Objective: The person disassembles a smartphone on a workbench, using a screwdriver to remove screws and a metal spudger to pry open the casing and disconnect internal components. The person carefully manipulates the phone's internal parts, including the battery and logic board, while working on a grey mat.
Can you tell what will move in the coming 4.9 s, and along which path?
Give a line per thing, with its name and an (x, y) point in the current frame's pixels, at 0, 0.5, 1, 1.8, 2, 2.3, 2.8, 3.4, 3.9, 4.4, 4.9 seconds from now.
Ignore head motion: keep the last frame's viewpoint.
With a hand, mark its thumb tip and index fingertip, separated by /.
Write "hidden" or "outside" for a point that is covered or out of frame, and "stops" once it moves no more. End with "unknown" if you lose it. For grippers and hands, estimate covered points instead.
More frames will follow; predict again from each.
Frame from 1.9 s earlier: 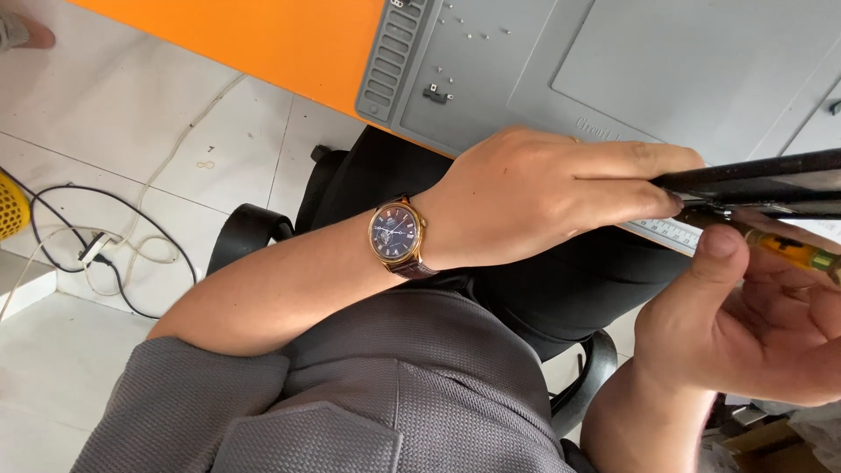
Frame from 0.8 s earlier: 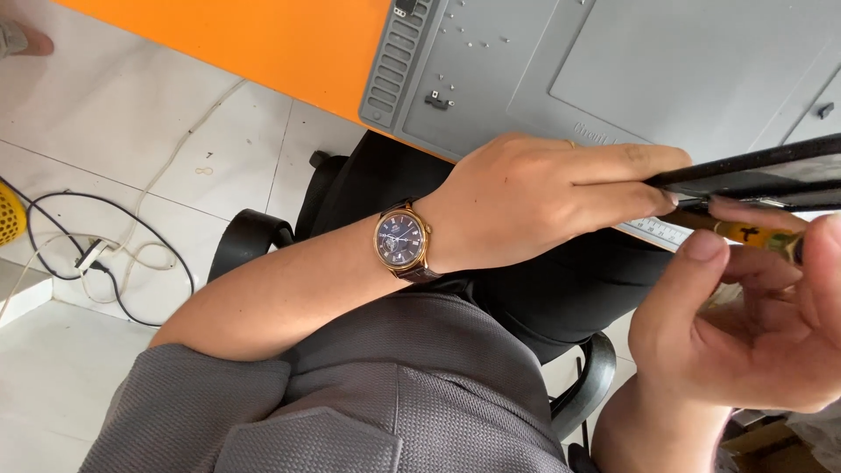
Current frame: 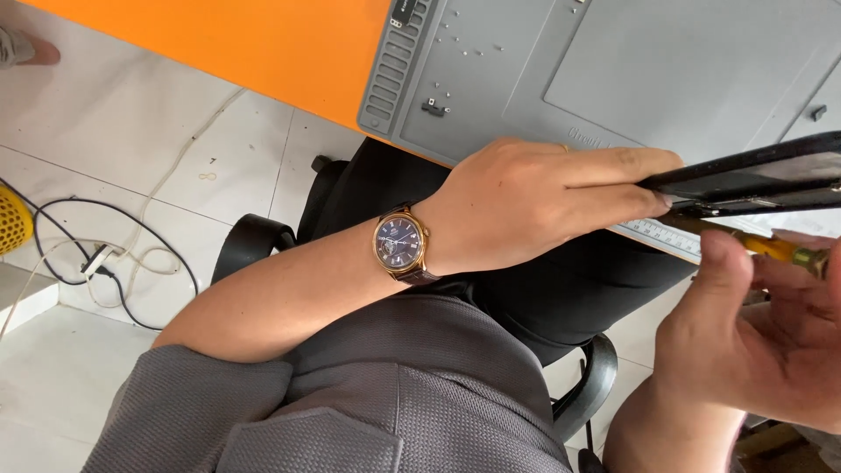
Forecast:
opened black smartphone housing: (762, 177) (774, 166) (720, 169) (766, 166) (768, 166) (762, 162) (759, 164) (761, 165) (760, 169) (758, 175) (778, 179)
yellow precision screwdriver: (754, 243) (732, 235) (704, 222) (733, 236) (733, 236) (727, 241) (734, 243) (734, 242) (745, 255) (779, 298) outside
left hand: (626, 202)/(654, 200) (616, 186)/(656, 198) (603, 194)/(656, 189) (608, 194)/(655, 199) (612, 191)/(652, 199) (619, 198)/(655, 198) (616, 199)/(654, 201) (614, 196)/(655, 200) (615, 197)/(653, 202) (628, 216)/(653, 204) (632, 220)/(663, 212)
right hand: (732, 226)/(828, 236) (730, 239)/(831, 242) (692, 222)/(730, 214) (746, 249)/(818, 242) (747, 249)/(813, 245) (727, 240)/(827, 252) (739, 244)/(831, 252) (742, 242)/(831, 255) (752, 253)/outside (807, 292)/(791, 283) outside

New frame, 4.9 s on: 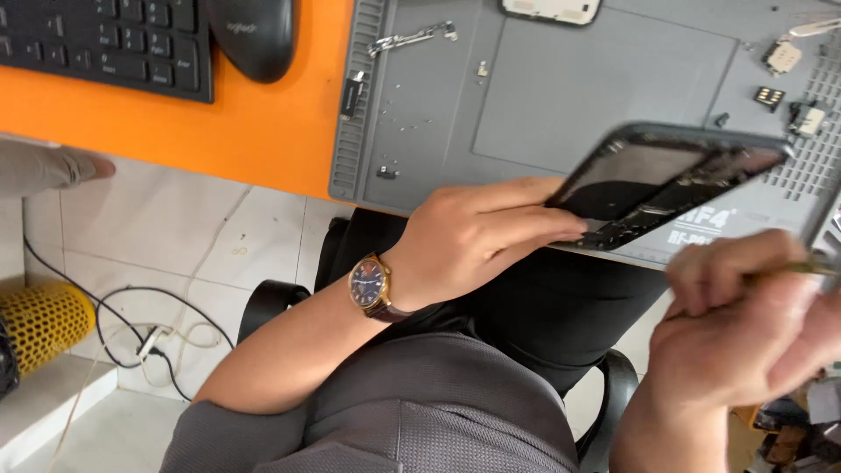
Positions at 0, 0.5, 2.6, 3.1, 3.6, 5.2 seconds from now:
opened black smartphone housing: (660, 184) (639, 183) (599, 149) stops
yellow precision screwdriver: (778, 271) (685, 271) (707, 262) (719, 300) (728, 325) hidden
left hand: (558, 236)/(578, 225) (610, 246)/(607, 241) unknown
right hand: (798, 279)/(776, 292) (667, 270)/(643, 263) (677, 248)/(653, 205) (726, 329)/(729, 310) (761, 342)/(735, 354) (715, 309)/(705, 294)

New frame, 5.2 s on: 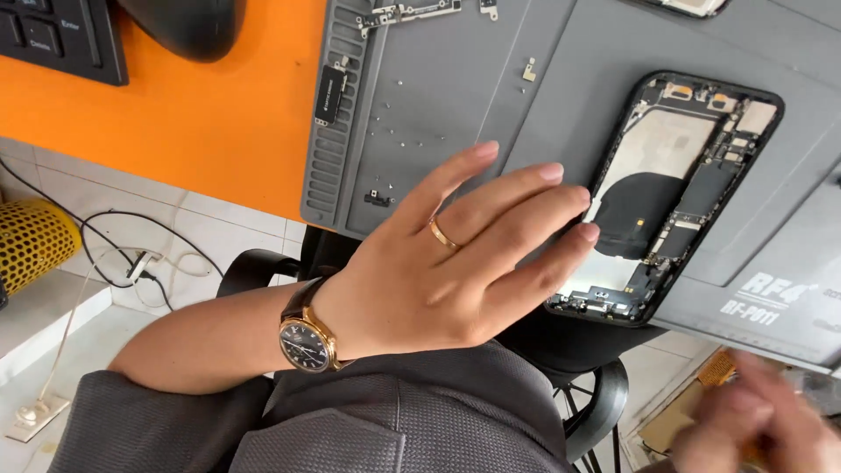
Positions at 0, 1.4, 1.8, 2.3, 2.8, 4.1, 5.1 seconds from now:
opened black smartphone housing: (664, 197) (682, 349) (668, 297) (651, 296) (641, 295) (634, 305) (633, 304)
yellow precision screwdriver: hidden (781, 442) outside (732, 377) (759, 320) (694, 375) (696, 372)
left hand: (583, 239)/(587, 229) (570, 342)/(728, 313) (599, 316)/(685, 243) (613, 307)/(671, 241) (618, 299)/(665, 235) (628, 322)/(655, 234) (627, 328)/(655, 238)
right hand: (744, 381)/(732, 346) (727, 404)/(703, 417) (797, 330)/(770, 306) (687, 259)/(683, 264) (674, 254)/(696, 262) (692, 276)/(680, 271) (683, 281)/(662, 271)

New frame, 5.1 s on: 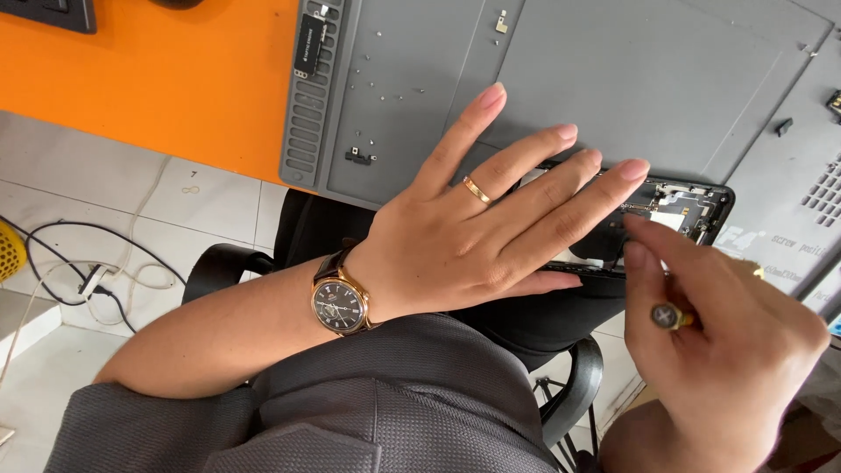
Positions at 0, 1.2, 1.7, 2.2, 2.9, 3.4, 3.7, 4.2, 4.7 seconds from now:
opened black smartphone housing: (618, 223) (612, 222) (573, 228) (549, 222) (546, 220) (541, 217) (545, 212) (540, 201) (580, 218)
yellow precision screwdriver: (671, 315) (635, 324) (675, 235) (647, 253) (634, 200) (671, 184) (696, 144) (680, 257) (610, 333)
left hand: (608, 273)/(631, 176) (547, 291)/(568, 178) (568, 200)/(588, 166) (520, 182)/(588, 160) (537, 185)/(574, 154) (542, 194)/(572, 153) (529, 190)/(576, 160) (525, 189)/(578, 182) (631, 202)/(572, 173)
right hand: (655, 233)/(635, 225) (621, 256)/(634, 222) (614, 176)/(618, 178) (690, 201)/(621, 233) (638, 170)/(575, 172) (600, 193)/(601, 156) (608, 159)/(609, 146) (597, 228)/(612, 198) (570, 250)/(567, 253)

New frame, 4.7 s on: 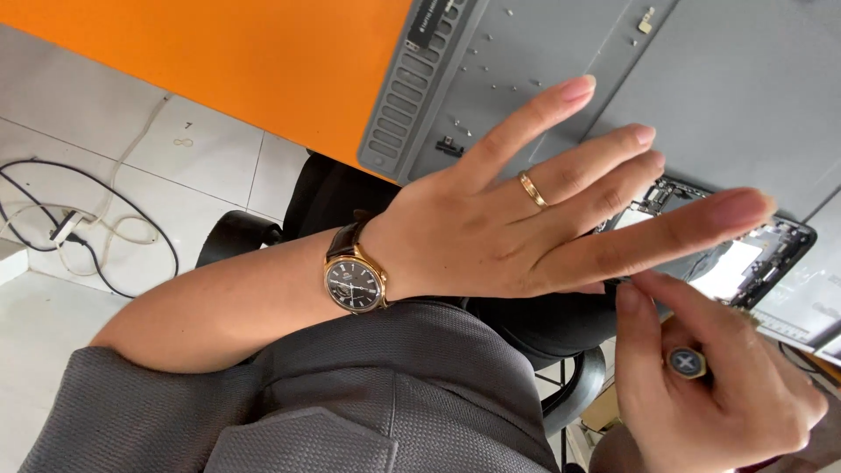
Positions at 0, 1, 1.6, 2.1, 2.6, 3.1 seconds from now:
opened black smartphone housing: (691, 247) (666, 233) (677, 227) (685, 234) (692, 231) (695, 238)
yellow precision screwdriver: (689, 363) (711, 264) (663, 305) (627, 319) (771, 348) (711, 333)
left hand: (728, 231)/(737, 208) (646, 252)/(710, 226) (647, 230)/(714, 226) (648, 223)/(727, 227) (695, 217)/(745, 212) (670, 243)/(719, 209)
right hand: (648, 271)/(649, 276) (656, 217)/(659, 216) (681, 246)/(666, 203) (655, 266)/(625, 252) (714, 332)/(733, 203) (668, 328)/(675, 205)

